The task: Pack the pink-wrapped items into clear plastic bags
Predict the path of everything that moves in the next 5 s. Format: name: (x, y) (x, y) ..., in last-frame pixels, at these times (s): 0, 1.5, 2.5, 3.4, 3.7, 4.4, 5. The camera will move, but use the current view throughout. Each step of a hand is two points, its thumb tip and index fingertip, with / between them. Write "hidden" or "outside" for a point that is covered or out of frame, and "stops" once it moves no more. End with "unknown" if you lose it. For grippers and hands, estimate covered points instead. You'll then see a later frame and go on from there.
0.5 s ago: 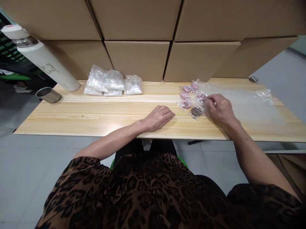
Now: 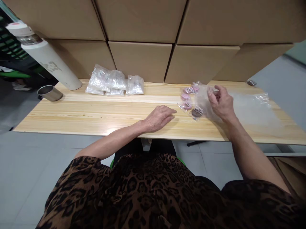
clear plastic bag: (241, 107) (241, 107) (234, 110) (239, 109) (240, 110) (238, 108) (169, 108)
pink-wrapped item: (211, 93) (170, 100) stops
left hand: (173, 117)/(176, 113) (165, 119)/(167, 113) (163, 134)/(163, 130) (160, 135)/(161, 130) (159, 135)/(161, 130) (159, 135)/(161, 131) (143, 123)/(145, 112)
right hand: (207, 92)/(210, 87) (206, 109)/(205, 111) (235, 111)/(236, 114) (215, 116)/(220, 119) (221, 116)/(220, 116) (237, 108)/(230, 113) (155, 139)/(151, 145)

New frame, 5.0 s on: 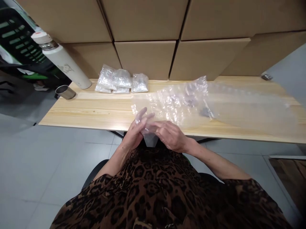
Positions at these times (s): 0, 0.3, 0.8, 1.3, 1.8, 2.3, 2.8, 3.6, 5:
clear plastic bag: (172, 105) (152, 112) (141, 113) (134, 114) (131, 115) (131, 115) (131, 115) (131, 115) (147, 115)
pink-wrapped item: (174, 97) (174, 97) (176, 96) (182, 92) (159, 117) (159, 117) (162, 115) (157, 117) (176, 112)
pink-wrapped item: (191, 102) (191, 102) (191, 102) (191, 102) (191, 102) (193, 95) (186, 99) (158, 116) (175, 112)
left hand: (146, 118)/(149, 108) (124, 117)/(121, 108) (144, 127)/(144, 117) (147, 122)/(147, 112) (161, 108)/(162, 111) (161, 111)/(157, 111) (160, 106)/(162, 108) (160, 117)/(161, 108) (179, 137)/(172, 121)
right hand: (157, 134)/(154, 140) (156, 126)/(152, 126) (176, 103)/(169, 94) (173, 96)/(179, 93) (187, 102)/(188, 97) (199, 106)/(194, 98) (186, 99)/(188, 94) (157, 115)/(166, 110) (173, 111)/(179, 113)

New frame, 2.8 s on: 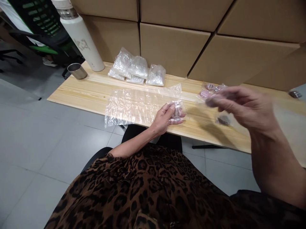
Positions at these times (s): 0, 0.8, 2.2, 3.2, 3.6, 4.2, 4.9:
clear plastic bag: (142, 107) (142, 107) (158, 110) (168, 112) (167, 111) (171, 111) (176, 111)
pink-wrapped item: (176, 113) (172, 114) (192, 112) (200, 112) (201, 107) (186, 102) (162, 100)
pink-wrapped item: (213, 101) (171, 114) (188, 113) (199, 111) (199, 107) (180, 103) (158, 101)
left hand: (177, 103)/(177, 106) (176, 115)/(178, 105) (188, 138)/(184, 121) (191, 141)/(194, 126) (191, 141)/(193, 127) (136, 101)/(133, 99) (147, 88)/(144, 98)
right hand: (211, 100)/(214, 96) (175, 112)/(183, 109) (190, 111)/(193, 114) (194, 115)/(198, 113) (196, 109)/(198, 108) (182, 100)/(189, 102) (158, 94)/(165, 100)

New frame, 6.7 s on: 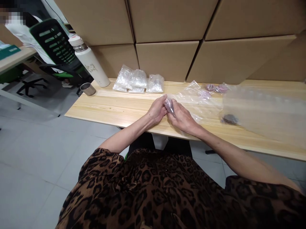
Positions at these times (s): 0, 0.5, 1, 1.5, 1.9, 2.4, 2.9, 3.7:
clear plastic bag: (182, 105) (182, 115) (185, 114) (171, 106) (175, 94) (171, 103) (176, 103) (175, 90)
left hand: (167, 97)/(167, 98) (177, 100)/(177, 100) (183, 100)/(178, 99) (172, 93)/(171, 95) (175, 98)/(170, 91) (170, 99)/(170, 99) (177, 95)/(171, 94) (162, 98)/(161, 95)
right hand: (167, 116)/(166, 101) (173, 111)/(173, 106) (192, 104)/(196, 100) (170, 119)/(167, 111) (190, 99)/(170, 112) (176, 102)/(168, 101) (175, 100)/(177, 99) (172, 89)/(176, 84)

